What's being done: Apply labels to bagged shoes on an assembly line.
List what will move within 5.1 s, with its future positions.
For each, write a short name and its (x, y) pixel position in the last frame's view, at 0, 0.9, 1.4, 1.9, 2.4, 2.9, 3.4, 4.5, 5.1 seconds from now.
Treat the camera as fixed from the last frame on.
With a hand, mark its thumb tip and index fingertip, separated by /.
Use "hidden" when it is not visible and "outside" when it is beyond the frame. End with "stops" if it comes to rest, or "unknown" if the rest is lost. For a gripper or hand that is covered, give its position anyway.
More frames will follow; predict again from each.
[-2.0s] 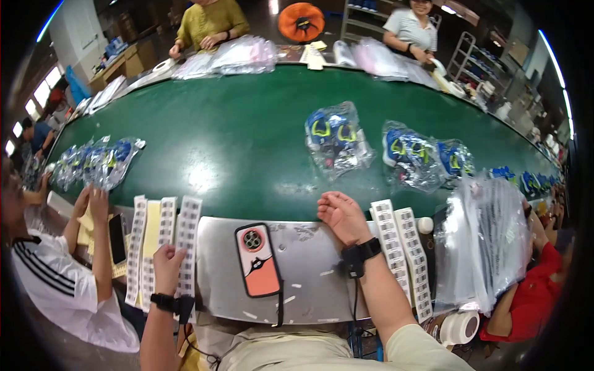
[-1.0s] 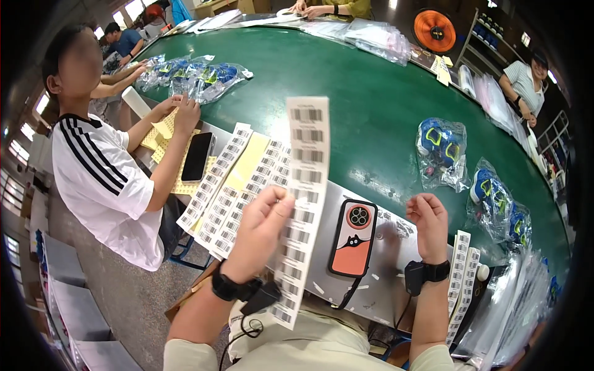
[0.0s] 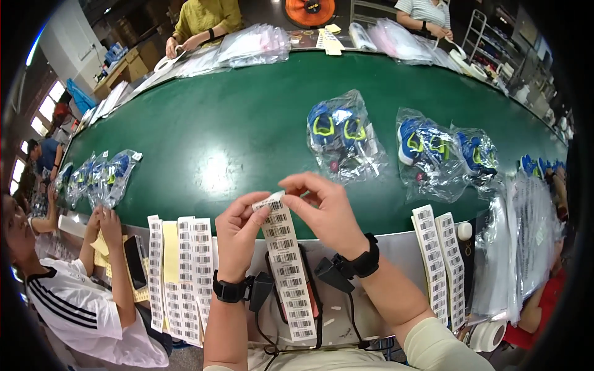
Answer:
barcode label strip: (288, 267) (304, 273) (296, 236) (302, 241) (301, 246) (298, 240) (293, 239) (289, 241) (289, 242)
bagged pair of blue shoes: (342, 134) (342, 134) (342, 134) (323, 134) (313, 139) (292, 132) (270, 148) (243, 133) (243, 133)
small barcode sticker: hidden hidden (347, 63) (357, 98) (361, 85) (333, 84) (314, 98) (307, 92) (285, 108)
left hand: (264, 210)/(264, 195) (270, 209)/(270, 196) (237, 193)/(250, 187) (244, 194)/(256, 192) (242, 196)/(252, 194) (239, 196)/(249, 193) (239, 195)/(247, 191) (229, 194)/(241, 190) (229, 195)/(241, 190)
right hand: (285, 197)/(285, 190) (279, 201)/(281, 199) (351, 91)/(369, 76) (354, 134)/(369, 113) (369, 94)/(375, 97) (321, 119)/(343, 100) (320, 134)/(334, 110) (317, 120)/(325, 106) (302, 110)/(302, 113)

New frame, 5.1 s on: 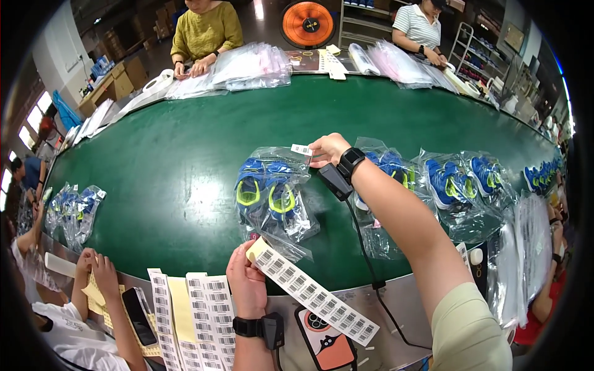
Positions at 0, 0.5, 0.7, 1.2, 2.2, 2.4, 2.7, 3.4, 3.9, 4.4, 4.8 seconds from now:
barcode label strip: (310, 294) (311, 295) (313, 302) (318, 312) (334, 316) (328, 315) (322, 319) (341, 302) stops
bagged pair of blue shoes: (390, 172) (390, 172) (390, 172) (373, 186) (309, 199) (309, 199) (309, 199) (309, 199) (299, 195) (315, 203) (315, 203)
small barcode sticker: (301, 149) (296, 157) (265, 168) stops
small barcode sticker: hidden hidden hidden hidden hidden hidden (307, 261) (373, 127) (360, 119) (346, 150) (322, 180)
left hand: (240, 248)/(252, 241) (240, 248)/(254, 242) (243, 247)/(255, 241) (257, 253)/(263, 246) (311, 257)/(309, 245) (311, 262)/(312, 250) (309, 265)/(310, 256) (307, 263)/(299, 245) (305, 259)/(301, 244) (300, 261)/(297, 246) (298, 262)/(296, 247)
right hand: (309, 145)/(309, 147) (303, 154)/(302, 154) (311, 145)/(311, 137) (383, 169)/(388, 153) (331, 258)/(329, 259) (328, 255)/(327, 250) (325, 258)/(325, 255) (378, 157)/(384, 143) (357, 160)/(369, 128) (355, 150)/(358, 151) (331, 178)/(326, 180)

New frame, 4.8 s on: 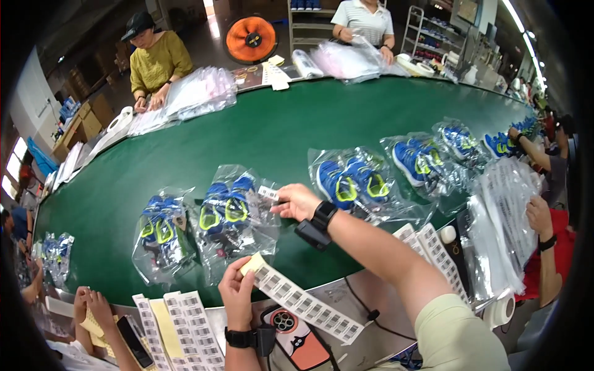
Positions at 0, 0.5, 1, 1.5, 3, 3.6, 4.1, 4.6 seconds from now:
barcode label strip: (301, 302) (301, 299) (296, 300) (306, 298) (294, 297) (323, 310) (302, 295) (299, 295)
bagged pair of blue shoes: (353, 183) (353, 183) (353, 183) (353, 183) (353, 183) (353, 183) (353, 183) (255, 212)
small barcode sticker: (268, 193) (282, 171) (267, 186) (263, 190) hidden hidden hidden hidden
small barcode sticker: hidden hidden hidden hidden hidden hidden (300, 181) (306, 141)
left hand: (252, 272)/(248, 259) (251, 270)/(248, 257) (231, 275)/(238, 262) (243, 275)/(249, 260) (226, 272)/(226, 258) (278, 278)/(277, 267) (259, 272)/(250, 252) (239, 269)/(242, 255)
right hand: (276, 189)/(273, 192) (291, 171)/(290, 171) (274, 183)/(275, 186) (277, 186)/(280, 180) (257, 277)/(266, 270) (295, 271)/(294, 267) (311, 182)/(312, 166) (295, 165)/(306, 142)

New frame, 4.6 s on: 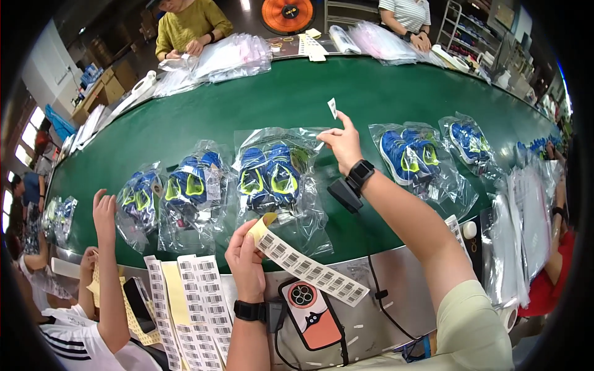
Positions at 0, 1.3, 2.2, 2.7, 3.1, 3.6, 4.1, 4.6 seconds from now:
barcode label strip: (304, 269) (305, 267) (311, 275) (319, 272) (327, 276) (340, 272) (323, 244) (321, 243)
bagged pair of blue shoes: (271, 176) (235, 188) stops
bagged pair of blue shoes: (410, 156) (399, 157) (315, 163) stops
small barcode sticker: (332, 108) (282, 150) stops
small barcode sticker: hidden hidden (287, 238) (299, 239) (309, 240) (351, 157) (369, 115) (372, 123)
left hand: (248, 234)/(253, 220) (250, 231)/(257, 218) (286, 240)/(282, 226) (302, 244)/(295, 227) (309, 245)/(303, 230) (316, 244)/(305, 223) (276, 229)/(277, 217) (275, 229)/(278, 217)
right hand: (319, 136)/(332, 114) (411, 147)/(412, 130) (304, 227)/(306, 222) (322, 231)/(321, 226) (325, 232)/(324, 227) (335, 231)/(336, 228) (354, 137)/(367, 121) (378, 122)/(379, 120)

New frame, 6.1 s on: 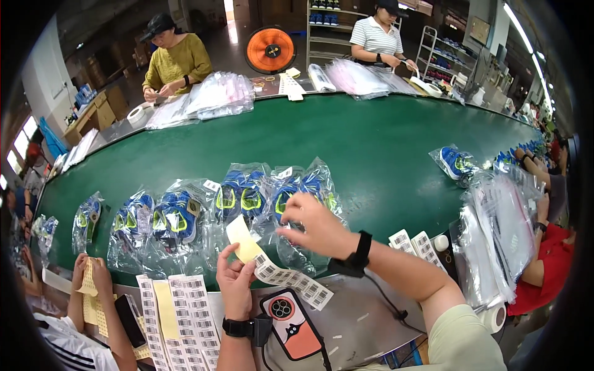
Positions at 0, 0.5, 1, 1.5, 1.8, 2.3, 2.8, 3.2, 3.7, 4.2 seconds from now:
barcode label strip: (272, 273) (271, 273) (277, 271) (270, 267) (273, 266) (267, 269) (270, 267) (266, 270) (262, 272) (280, 256)
bagged pair of blue shoes: (304, 195) (304, 195) (304, 195) (304, 195) (287, 205) (254, 211) stops
bagged pair of blue shoes: (457, 163) (457, 163) (457, 163) (457, 163) (457, 163) (457, 163) (457, 163) (454, 164) (351, 181) (307, 190)
small barcode sticker: hidden hidden hidden (314, 147) (340, 150) (326, 167) (319, 176) (308, 181) (308, 181) hidden
left hand: (251, 263)/(239, 246) (256, 264)/(252, 254) (265, 263)/(256, 247) (253, 255)/(253, 246) (254, 252)/(252, 243) (247, 254)/(250, 245) (244, 252)/(249, 244) (240, 254)/(245, 246) (242, 256)/(244, 245) (275, 266)/(267, 248)
right hand: (285, 233)/(290, 221) (263, 255)/(265, 248) (278, 255)/(281, 251) (309, 161)/(318, 150) (330, 176)/(341, 157) (332, 167)/(334, 167) (323, 177)/(325, 177) (415, 157)/(418, 153) (354, 194)/(350, 180) (294, 261)/(298, 258)

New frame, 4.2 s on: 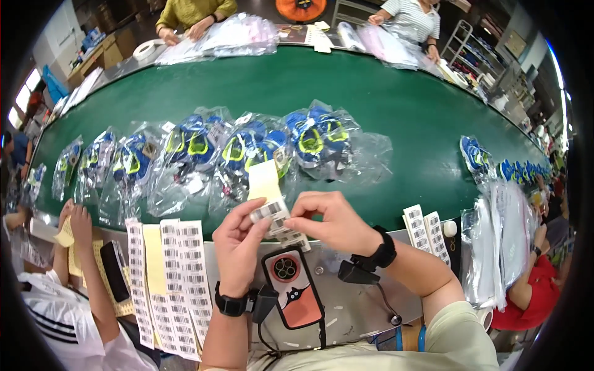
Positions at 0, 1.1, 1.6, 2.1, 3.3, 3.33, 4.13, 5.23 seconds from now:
barcode label strip: (276, 211) (300, 256) (274, 248) (280, 244) (277, 238) (277, 239) (308, 244) (302, 244)
bagged pair of blue shoes: (320, 137) (320, 137) (320, 137) (319, 136) (290, 142) stops
bagged pair of blue shoes: (474, 155) (474, 155) (474, 155) (474, 155) (468, 149) (468, 149) (393, 155) (393, 155)
small barcode sticker: (269, 210) (412, 155) (331, 93) (366, 107) (330, 120) stops
small barcode sticker: hidden hidden hidden hidden hidden hidden (291, 224) (329, 208)
left hand: (267, 223)/(261, 200) (277, 230)/(279, 204) (258, 228)/(261, 211) (258, 222)/(262, 208) (247, 219)/(258, 205) (249, 218)/(259, 203) (285, 227)/(283, 214) (291, 232)/(283, 211)
right hand: (291, 220)/(297, 218) (410, 142)/(408, 124) (318, 107)/(330, 101) (355, 130)/(365, 113) (455, 150)/(456, 150) (454, 154)/(454, 154) (307, 238)/(310, 234) (345, 195)/(347, 192)

